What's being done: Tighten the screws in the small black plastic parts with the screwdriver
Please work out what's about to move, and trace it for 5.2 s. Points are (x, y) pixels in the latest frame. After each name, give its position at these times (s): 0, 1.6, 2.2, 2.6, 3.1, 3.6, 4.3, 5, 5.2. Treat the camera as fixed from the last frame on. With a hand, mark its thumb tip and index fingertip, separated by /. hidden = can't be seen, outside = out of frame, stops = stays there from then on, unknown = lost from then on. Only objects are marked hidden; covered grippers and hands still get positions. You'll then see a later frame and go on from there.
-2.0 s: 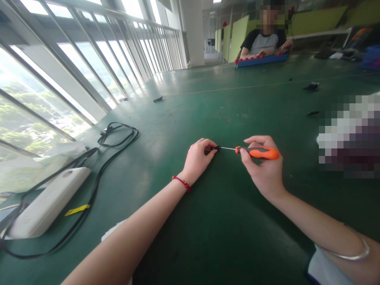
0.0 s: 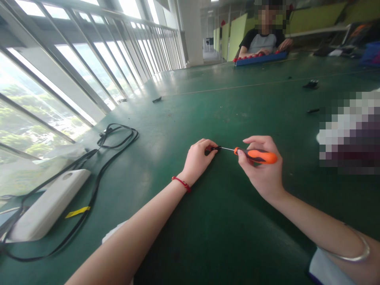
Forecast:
orange and black screwdriver: (251, 154) hidden hidden (275, 238) (258, 152) (257, 150) (254, 155) (253, 156) (251, 151)

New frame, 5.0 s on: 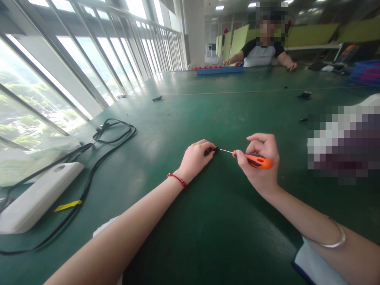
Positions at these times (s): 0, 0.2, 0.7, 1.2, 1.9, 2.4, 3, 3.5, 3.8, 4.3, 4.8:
orange and black screwdriver: (248, 158) (246, 152) (248, 156) (246, 158) (248, 158) (245, 150) (248, 150) (247, 151) (247, 153) (247, 158) (247, 159)
right hand: (236, 153)/(247, 144) (238, 153)/(248, 145) (237, 153)/(248, 143) (236, 154)/(242, 148) (237, 152)/(242, 149) (238, 155)/(245, 143) (244, 146)/(244, 150) (242, 147)/(243, 151) (243, 150)/(243, 154) (242, 153)/(242, 159) (239, 153)/(248, 143)

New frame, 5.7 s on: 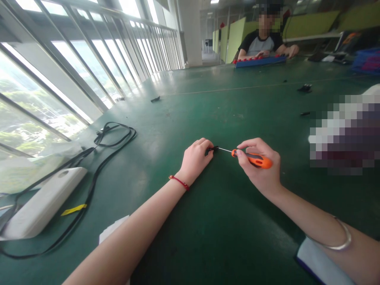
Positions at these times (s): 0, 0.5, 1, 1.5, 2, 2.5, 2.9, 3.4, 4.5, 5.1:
orange and black screwdriver: (246, 157) (243, 149) (242, 159) (247, 155) (236, 152) (233, 151) (233, 152) (232, 154) (244, 154) (235, 162)
small black plastic part: (211, 149) (211, 149) (212, 149) (212, 149) (218, 152) (221, 153) (219, 152) (217, 155) (209, 148) (211, 149)
left hand: (210, 151)/(213, 150) (210, 152)/(213, 150) (211, 151)/(214, 150) (211, 151)/(214, 149) (216, 156)/(220, 154) (217, 156)/(222, 155) (221, 156)/(222, 156) (220, 157)/(221, 157) (208, 150)/(209, 149) (208, 151)/(210, 151)
right hand: (236, 153)/(240, 152) (236, 155)/(247, 138) (231, 154)/(242, 141) (236, 149)/(236, 151) (226, 153)/(227, 151) (226, 156)/(224, 153) (226, 157)/(224, 154) (226, 159)/(224, 155) (234, 153)/(234, 150) (226, 163)/(226, 162)

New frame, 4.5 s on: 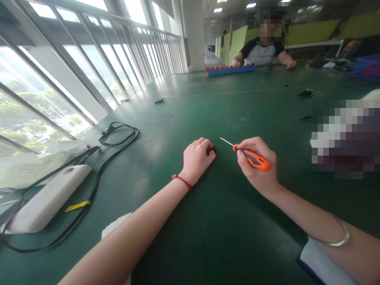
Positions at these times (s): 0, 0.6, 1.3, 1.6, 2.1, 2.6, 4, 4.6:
orange and black screwdriver: (246, 154) (237, 163) (236, 163) (236, 163) (236, 162) (237, 161) (234, 163) (245, 158)
right hand: (236, 154)/(237, 151) (228, 164)/(229, 163) (228, 163)/(230, 162) (228, 164)/(229, 163) (228, 163)/(229, 162) (227, 161)/(234, 149) (227, 162)/(234, 149) (241, 153)/(239, 158)

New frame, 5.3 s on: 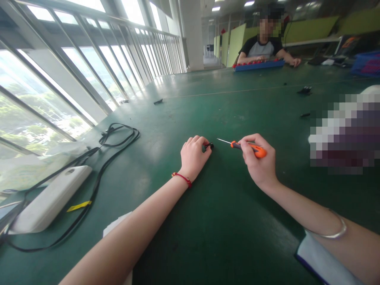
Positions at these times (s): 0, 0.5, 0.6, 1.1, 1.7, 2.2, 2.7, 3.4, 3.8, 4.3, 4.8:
orange and black screwdriver: (243, 146) (240, 149) (239, 149) (242, 147) (234, 146) (235, 146) (237, 147) (234, 150) stops
small black plastic part: (208, 146) (209, 145) (208, 145) (209, 145) (222, 149) (219, 147) (210, 148) (118, 152) (126, 156) stops
left hand: (208, 146)/(208, 148) (207, 146)/(208, 146) (207, 146)/(208, 146) (207, 145)/(210, 144) (223, 152)/(228, 148) (220, 149)/(219, 149) (211, 149)/(211, 150) (125, 154)/(119, 154) (125, 153)/(121, 153) (124, 157)/(121, 156) (127, 158)/(122, 157)
right hand: (240, 142)/(240, 148) (237, 145)/(237, 150) (236, 146)/(235, 151) (240, 142)/(239, 147) (228, 153)/(225, 148) (229, 152)/(226, 147) (232, 151)/(228, 148) (228, 155)/(225, 152) stops

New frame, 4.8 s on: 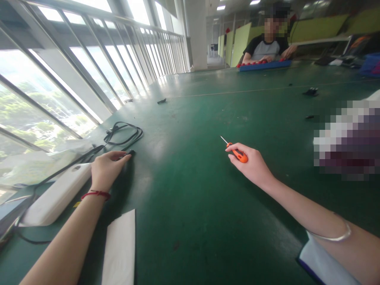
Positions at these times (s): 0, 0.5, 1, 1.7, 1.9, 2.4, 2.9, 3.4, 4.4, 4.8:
orange and black screwdriver: (235, 151) (235, 151) (240, 146) (249, 152) (248, 153) (247, 151) (249, 151) (249, 155) (253, 156) (253, 151)
small black plastic part: (131, 154) (131, 154) (146, 146) (211, 148) (212, 148) stops
left hand: (131, 157)/(126, 155) (131, 154)/(126, 155) (149, 150)/(146, 146) (212, 151)/(215, 150) (213, 151)/(216, 149) (213, 151)/(216, 150) (214, 151)/(217, 150) (214, 152)/(217, 150) (217, 152)/(220, 151) (217, 151)/(220, 150)
right hand: (230, 157)/(226, 154) (230, 157)/(226, 155) (233, 150)/(232, 144) (240, 148)/(245, 152) (239, 149)/(245, 153) (238, 150)/(248, 142) (239, 151)/(249, 140) (238, 150)/(243, 148) (241, 147)/(247, 151) (241, 148)/(254, 139)

